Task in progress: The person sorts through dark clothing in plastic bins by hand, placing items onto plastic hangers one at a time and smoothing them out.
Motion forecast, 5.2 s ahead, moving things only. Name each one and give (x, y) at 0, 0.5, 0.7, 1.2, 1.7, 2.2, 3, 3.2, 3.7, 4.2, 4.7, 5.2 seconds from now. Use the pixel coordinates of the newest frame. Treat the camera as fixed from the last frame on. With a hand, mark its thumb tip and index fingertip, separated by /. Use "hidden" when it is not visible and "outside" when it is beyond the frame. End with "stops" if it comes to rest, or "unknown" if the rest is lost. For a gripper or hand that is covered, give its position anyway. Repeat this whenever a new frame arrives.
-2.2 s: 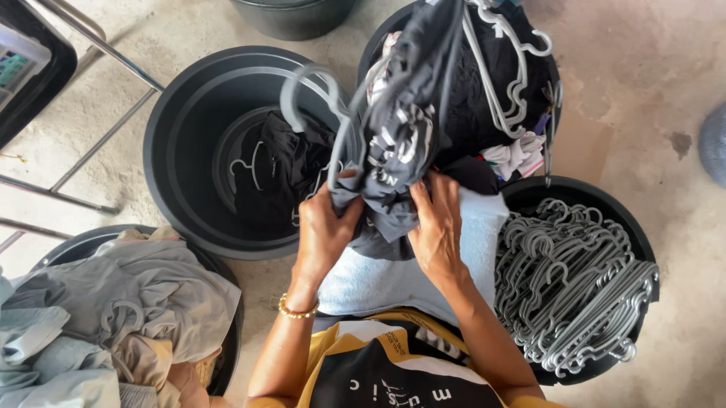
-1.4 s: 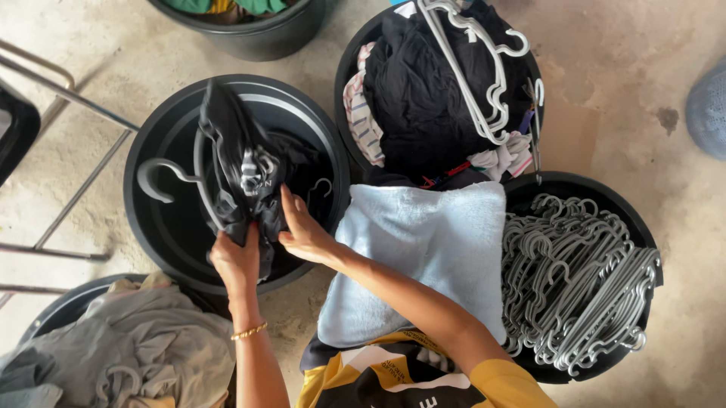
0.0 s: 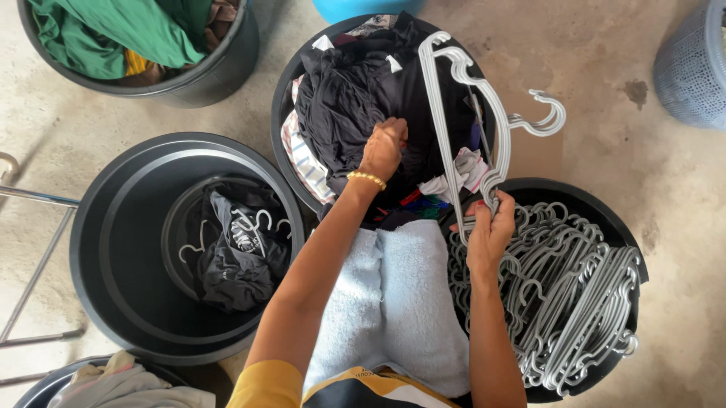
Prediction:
bunch of gray plastic hangers: (471, 119) (449, 109) (437, 108) (403, 66) (391, 115) stops
black Mickey T-shirt: (397, 142) (381, 158) (375, 166) (314, 210) (346, 255) (364, 301) (379, 296) (367, 298) (400, 312) (401, 298) (369, 313) (370, 343)
left hand: (395, 141)/(403, 137) (330, 163)/(326, 164) (334, 168)/(333, 168) (225, 201)/(245, 198) (328, 297)/(318, 269) (320, 275)/(290, 240) (306, 276)/(307, 258) (283, 331)/(292, 289) (328, 322)/(306, 304) (339, 305)/(323, 294) (360, 326)/(365, 312) (300, 327)/(294, 324)
right hand: (483, 203)/(485, 192) (461, 185)/(463, 166) (452, 182)/(444, 168) (433, 125)/(430, 105) (376, 272)/(366, 247) (455, 261)/(462, 236) (437, 337)/(431, 322) (396, 286)/(384, 268) (503, 325)/(495, 297) (490, 305)/(506, 308) (423, 326)/(425, 295) (489, 294)/(489, 281)

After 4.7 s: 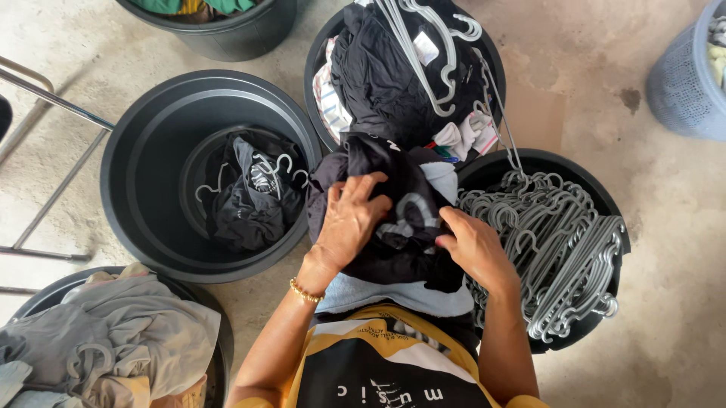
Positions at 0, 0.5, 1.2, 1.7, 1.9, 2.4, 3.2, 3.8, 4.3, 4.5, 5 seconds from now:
black Mickey T-shirt: (388, 215) (393, 216) (358, 209) (380, 211) (421, 221) (401, 220) (414, 220) (389, 196) (339, 190) (371, 194) (421, 211)
left hand: (382, 215)/(390, 197) (348, 165)/(343, 160) (287, 156)/(289, 159) (273, 144)/(282, 147) (313, 157)/(308, 157) (355, 178)/(343, 170) (385, 189)/(378, 181) (306, 150)/(313, 148) (229, 148)/(235, 141) (334, 192)/(324, 169) (333, 195)/(321, 171)
right hand: (434, 235)/(440, 205) (499, 194)/(501, 180) (547, 204)/(546, 207) (496, 225)/(490, 205) (503, 176)/(511, 166) (410, 221)/(409, 221) (413, 236)/(407, 220) (502, 195)/(508, 185) (521, 237)/(513, 230) (380, 277)/(374, 227) (506, 195)/(506, 174)

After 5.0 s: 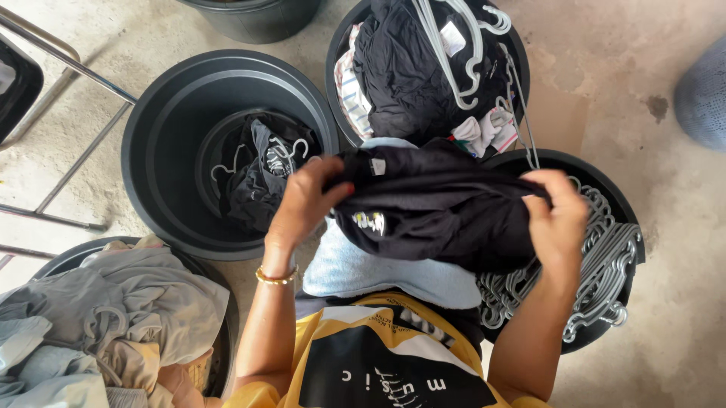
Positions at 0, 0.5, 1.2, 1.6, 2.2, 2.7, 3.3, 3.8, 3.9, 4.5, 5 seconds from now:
black Mickey T-shirt: (437, 206) (411, 203) (396, 205) (401, 213) (425, 201) (399, 201) (419, 207) (422, 206) (424, 201) (389, 196) (424, 214)
left hand: (349, 185)/(338, 160) (377, 217)/(366, 199) (369, 232)/(367, 171) (382, 247)/(378, 181) (362, 182)/(362, 161) (315, 161)/(305, 153) (357, 183)/(347, 172) (360, 193)/(357, 185) (358, 182)/(358, 179) (267, 146)/(251, 131) (413, 172)/(397, 155)
right hand: (525, 194)/(528, 173) (450, 198)/(452, 190) (416, 213)/(419, 201) (406, 252)/(415, 231) (558, 182)/(583, 174) (478, 183)/(485, 180) (474, 192)/(486, 180) (493, 189)/(477, 169) (498, 201)/(474, 159) (473, 203)/(480, 179) (481, 196)/(495, 192)

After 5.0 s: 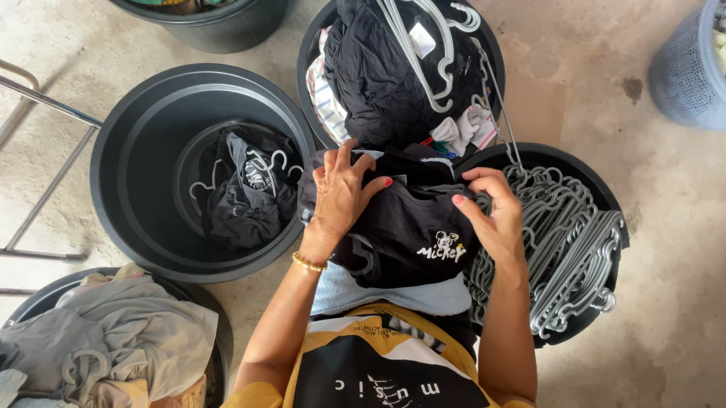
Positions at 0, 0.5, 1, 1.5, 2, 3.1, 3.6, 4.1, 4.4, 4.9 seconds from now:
black Mickey T-shirt: (403, 221) (398, 216) (391, 209) (393, 218) (402, 221) (387, 218) (387, 223) (395, 224) (401, 224) (417, 225)
gray plastic hanger: hidden (430, 38) (437, 30) (463, 130) (445, 170) (389, 130) (372, 171) (422, 172) (446, 172) (452, 177)
left hand: (388, 181)/(371, 165) (359, 186)/(352, 166) (343, 202)/(341, 178) (325, 160)/(323, 158) (341, 188)/(350, 164) (328, 164)/(324, 147) (314, 187)/(317, 174) (336, 204)/(337, 181) (318, 181)/(312, 160) (351, 183)/(350, 170)
right hand: (458, 200)/(470, 195) (450, 112)/(458, 108) (456, 81)/(459, 73) (557, 177)/(550, 166) (552, 187)/(532, 178) (408, 185)/(403, 170) (463, 199)/(469, 181) (474, 182)/(468, 172) (509, 179)/(502, 168) (513, 179)/(509, 167)

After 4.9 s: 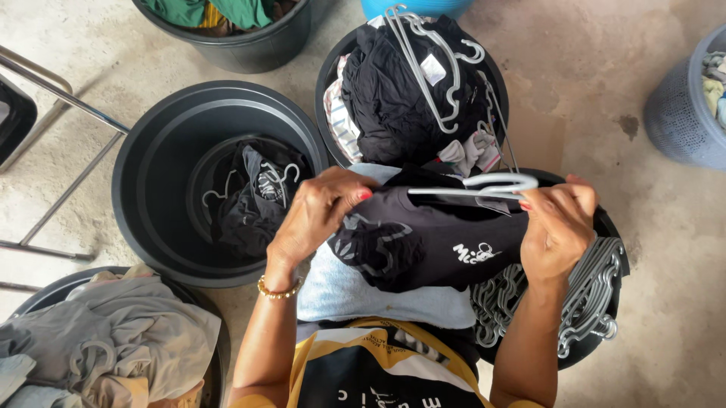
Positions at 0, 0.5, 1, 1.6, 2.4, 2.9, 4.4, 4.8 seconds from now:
black Mickey T-shirt: (429, 236) (430, 238) (428, 237) (429, 234) (423, 203) (443, 177) (250, 194) (257, 197)
gray plastic hanger: (465, 192) (466, 192) (466, 193) (472, 193) (420, 129) (418, 111) (223, 178) (230, 194)
left hand: (368, 191)/(368, 179) (385, 200)/(379, 189) (384, 192)/(384, 191) (367, 182)/(370, 174) (341, 166)/(332, 154) (326, 164)/(317, 152) (203, 232)/(187, 227) (322, 166)/(318, 146)
right hand: (524, 197)/(520, 185) (527, 193)/(516, 183) (521, 199)/(512, 188) (534, 192)/(526, 181) (476, 213)/(500, 164) (499, 209)/(506, 195) (234, 214)/(249, 186) (417, 124)/(419, 113)

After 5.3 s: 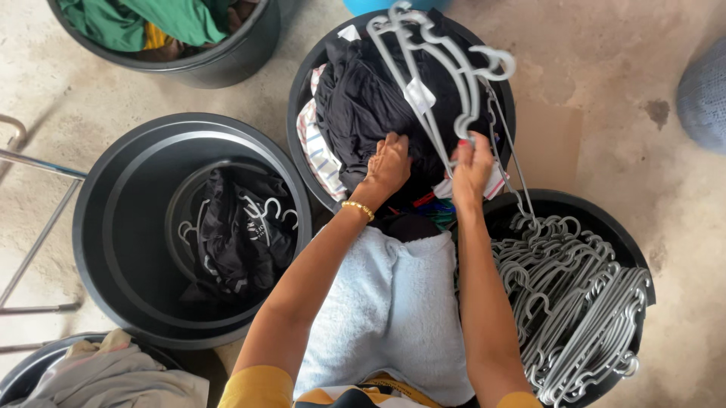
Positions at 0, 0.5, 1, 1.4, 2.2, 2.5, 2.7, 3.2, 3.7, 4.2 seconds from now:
bunch of gray plastic hangers: (439, 82) (534, 107) (498, 126) (441, 58) (426, 116) stops
dark garment with white tag: (397, 122) (425, 116) (395, 138) (376, 162) (407, 337) (415, 394) (420, 385) (376, 363) (368, 385) (399, 392)
left hand: (412, 158)/(406, 141) (428, 118)/(424, 109) (370, 145)/(337, 123) (330, 188)/(339, 162) (289, 271)/(289, 247) (315, 299)/(293, 274) (401, 339)/(396, 311) (345, 294)/(349, 301) (399, 354)/(392, 340) (330, 307)/(344, 310)
right hand: (465, 135)/(468, 125) (520, 183)/(521, 174) (492, 186)/(494, 174) (466, 123)/(465, 111) (514, 289)/(518, 263) (520, 307)/(526, 298) (508, 325)/(513, 310) (398, 362)/(412, 335) (421, 354)/(428, 320) (465, 325)/(469, 311)

